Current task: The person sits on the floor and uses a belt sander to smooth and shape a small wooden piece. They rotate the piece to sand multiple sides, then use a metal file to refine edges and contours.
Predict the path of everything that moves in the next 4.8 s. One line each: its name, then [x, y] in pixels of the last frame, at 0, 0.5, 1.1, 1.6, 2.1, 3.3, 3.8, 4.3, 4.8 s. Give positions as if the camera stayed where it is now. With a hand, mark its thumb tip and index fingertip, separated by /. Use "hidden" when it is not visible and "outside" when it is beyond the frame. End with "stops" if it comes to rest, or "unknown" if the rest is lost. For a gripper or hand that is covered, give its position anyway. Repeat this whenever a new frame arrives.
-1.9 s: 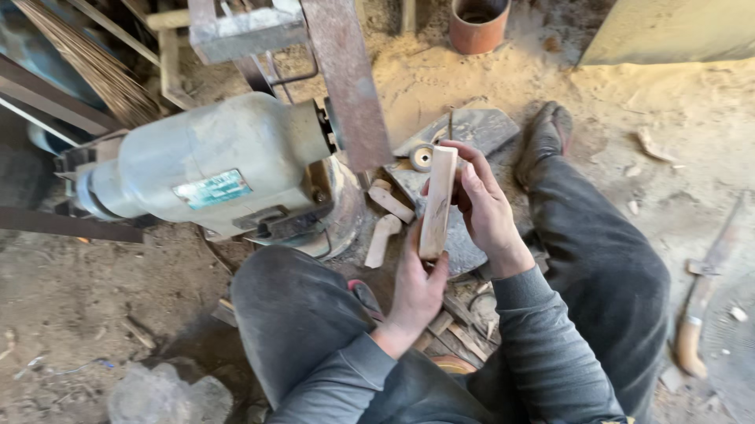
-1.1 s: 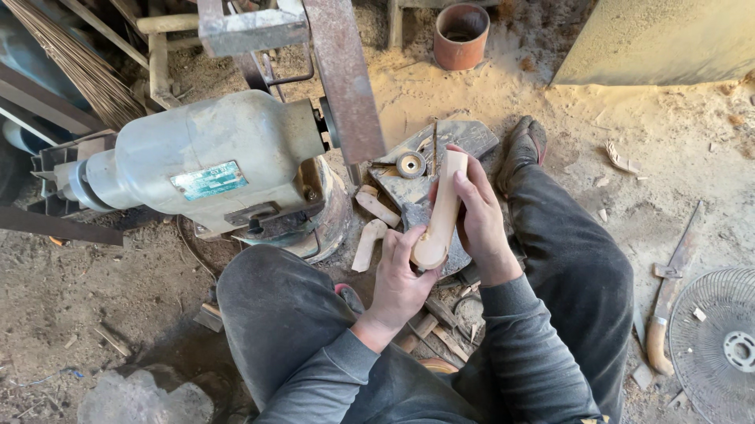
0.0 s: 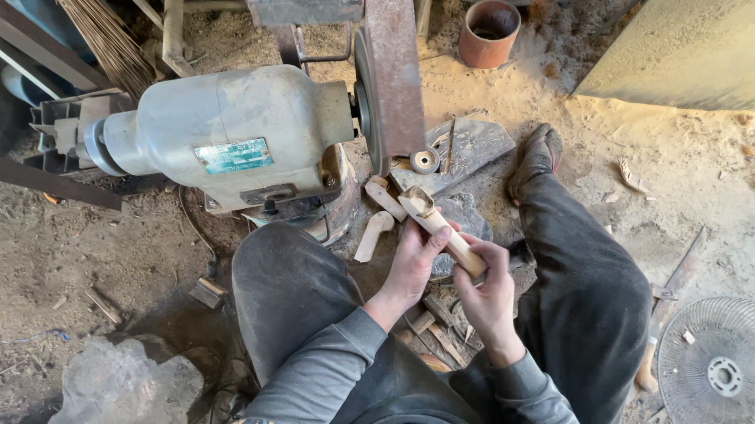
pale wooden handle with rounded knob end: [442, 232] [443, 227] [430, 184] [434, 178] [443, 167] [424, 190] [413, 196] [442, 185] [451, 160]
left hand: [444, 228]/[441, 207] [458, 229]/[460, 217] [447, 192]/[456, 197] [460, 184]/[470, 195] [469, 167]/[479, 185] [441, 197]/[447, 204] [425, 209]/[433, 213] [464, 218]/[454, 200] [467, 149]/[481, 147]
right hand: [458, 265]/[475, 245] [458, 206]/[451, 190] [413, 129]/[403, 109] [413, 131]/[402, 112] [413, 123]/[397, 111] [420, 127]/[417, 127] [415, 135]/[420, 139] [425, 188]/[438, 168] [461, 164]/[464, 148]

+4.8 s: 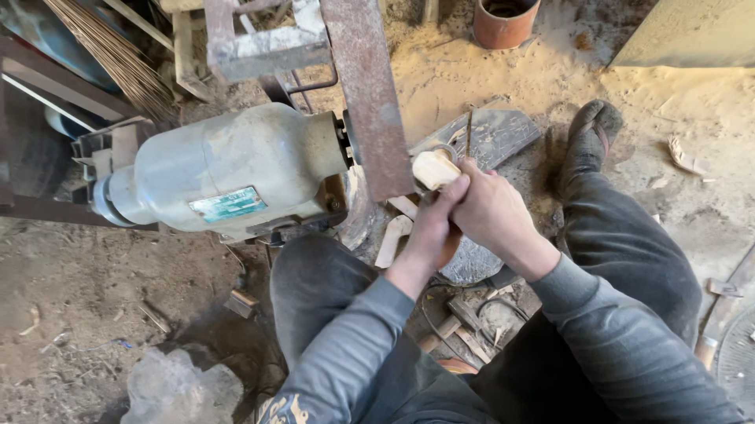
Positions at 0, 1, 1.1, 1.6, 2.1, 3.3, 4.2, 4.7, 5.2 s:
pale wooden handle with rounded knob end: [444, 188] [418, 176] [418, 177] [415, 165] [413, 166] [411, 161] [413, 161] [412, 164] [457, 198]
left hand: [459, 181]/[476, 172] [422, 164]/[442, 161] [421, 165]/[444, 162] [420, 151]/[436, 141] [417, 154]/[437, 147] [413, 156]/[425, 142] [412, 159]/[428, 143] [416, 165]/[428, 146] [474, 210]/[468, 198]
right hand: [455, 192]/[459, 172] [429, 189]/[435, 183] [426, 190]/[435, 186] [428, 177]/[438, 181] [428, 181]/[439, 185] [422, 171]/[425, 162] [421, 167]/[426, 160] [424, 170]/[423, 155] [488, 196]/[485, 180]

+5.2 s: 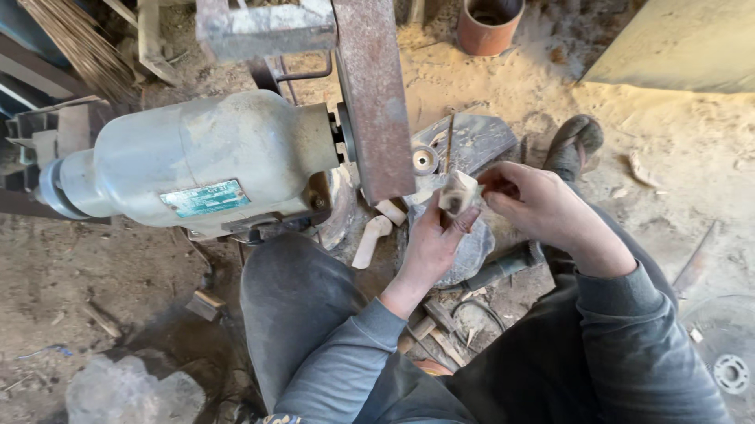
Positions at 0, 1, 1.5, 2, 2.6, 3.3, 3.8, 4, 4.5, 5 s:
pale wooden handle with rounded knob end: [457, 198] [467, 201] [468, 198] [427, 217] [408, 218] [400, 207] [398, 191] [411, 190] [447, 186] [423, 222]
left hand: [474, 211]/[467, 198] [486, 209]/[446, 172] [495, 234]/[495, 228] [466, 231]/[470, 223] [428, 243]/[436, 239] [416, 229]/[420, 226] [418, 218]/[426, 228] [416, 204]/[422, 226] [451, 237]/[439, 224] [445, 269]/[443, 266]
right hand: [488, 197]/[485, 180] [470, 188]/[469, 166] [474, 158]/[457, 146] [411, 170]/[399, 164] [397, 176]/[396, 143] [386, 144]/[389, 129] [395, 109]/[392, 113] [408, 89]/[397, 104] [488, 135]/[438, 124] [424, 171]/[414, 160]

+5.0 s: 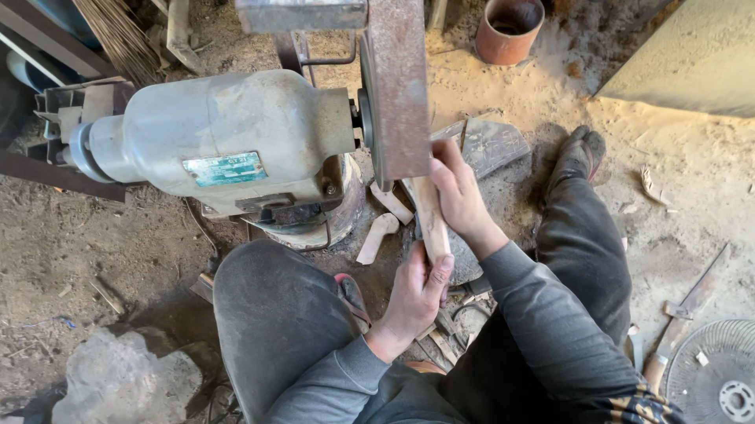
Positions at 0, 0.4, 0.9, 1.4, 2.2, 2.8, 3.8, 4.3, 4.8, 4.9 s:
pale wooden handle with rounded knob end: [429, 211] [411, 201] [408, 184] [407, 186] [410, 188] hidden [454, 199] [449, 203] [409, 206] [408, 203]
left hand: [449, 257]/[446, 257] [424, 242]/[429, 236] [411, 210]/[432, 207] [412, 213]/[428, 214] [418, 225]/[434, 234] [413, 201]/[429, 211] [452, 255]/[439, 241] [474, 259]/[479, 259] [428, 238]/[456, 270] [427, 231]/[454, 265]
right hand: [435, 161]/[425, 151] [398, 157]/[412, 113] [402, 128]/[404, 113] [394, 129]/[404, 107] [393, 143]/[409, 99] [387, 119]/[403, 76] [474, 153]/[467, 137] [473, 158]/[453, 151] [401, 166]/[422, 116] [394, 169]/[413, 120]

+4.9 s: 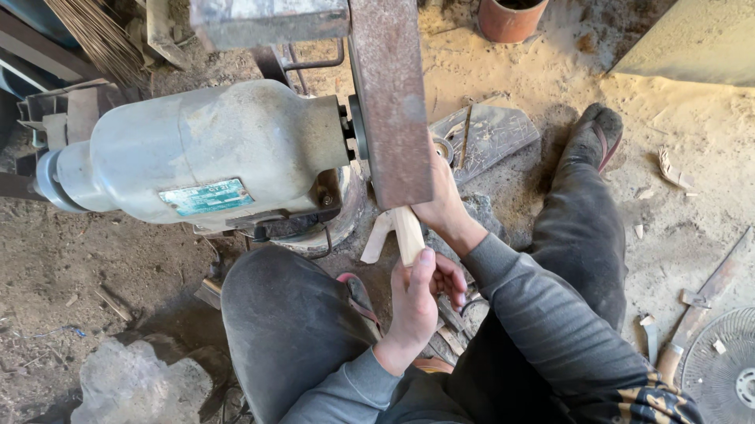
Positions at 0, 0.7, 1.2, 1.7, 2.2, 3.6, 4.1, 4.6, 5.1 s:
pale wooden handle with rounded knob end: [403, 218] [397, 182] [392, 156] [397, 198] [401, 210] [393, 156] [402, 184] [455, 235] [469, 249]
left hand: [423, 251]/[455, 283] [420, 194]/[424, 201] [395, 200]/[412, 211] [401, 244]/[418, 259] [407, 257]/[423, 273] [425, 199]/[418, 204] [431, 232]/[428, 233] [459, 297]/[462, 278] [483, 311]/[478, 289]
right hand: [388, 181]/[405, 127] [392, 93]/[393, 91] [393, 93]/[389, 96] [402, 141]/[401, 140] [403, 152]/[403, 155] [393, 89]/[395, 88] [407, 118]/[403, 118] [499, 185]/[472, 168] [500, 193]/[469, 177]

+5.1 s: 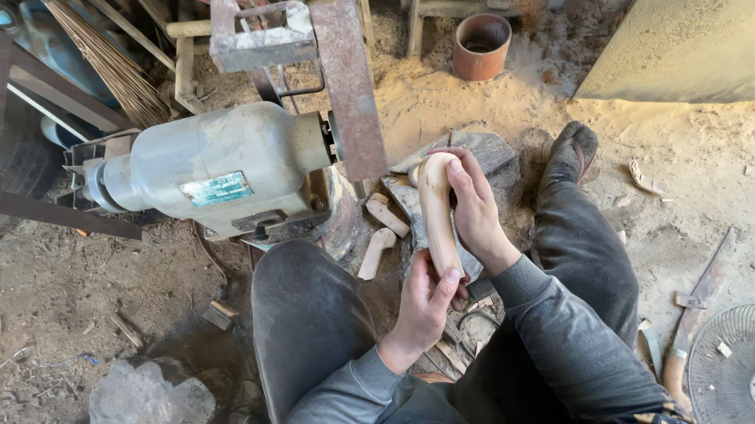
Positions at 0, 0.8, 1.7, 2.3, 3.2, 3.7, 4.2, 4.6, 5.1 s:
pale wooden handle with rounded knob end: [438, 217] [404, 217] [395, 216] [402, 224] [408, 205] [394, 208] [396, 212] [398, 213] [405, 218]
left hand: [453, 271]/[452, 257] [434, 242]/[451, 251] [408, 237]/[427, 247] [439, 252]/[440, 248] [424, 203]/[412, 205] [406, 203]/[404, 197] [417, 206]/[412, 193] [433, 215]/[429, 204] [426, 222]/[439, 236]
right hand: [456, 163]/[433, 155] [390, 171]/[395, 164] [391, 150]/[390, 152] [391, 169]/[384, 166] [417, 202]/[429, 170] [404, 193]/[405, 165] [392, 200]/[402, 171] [401, 195]/[400, 175] [410, 193]/[399, 179]

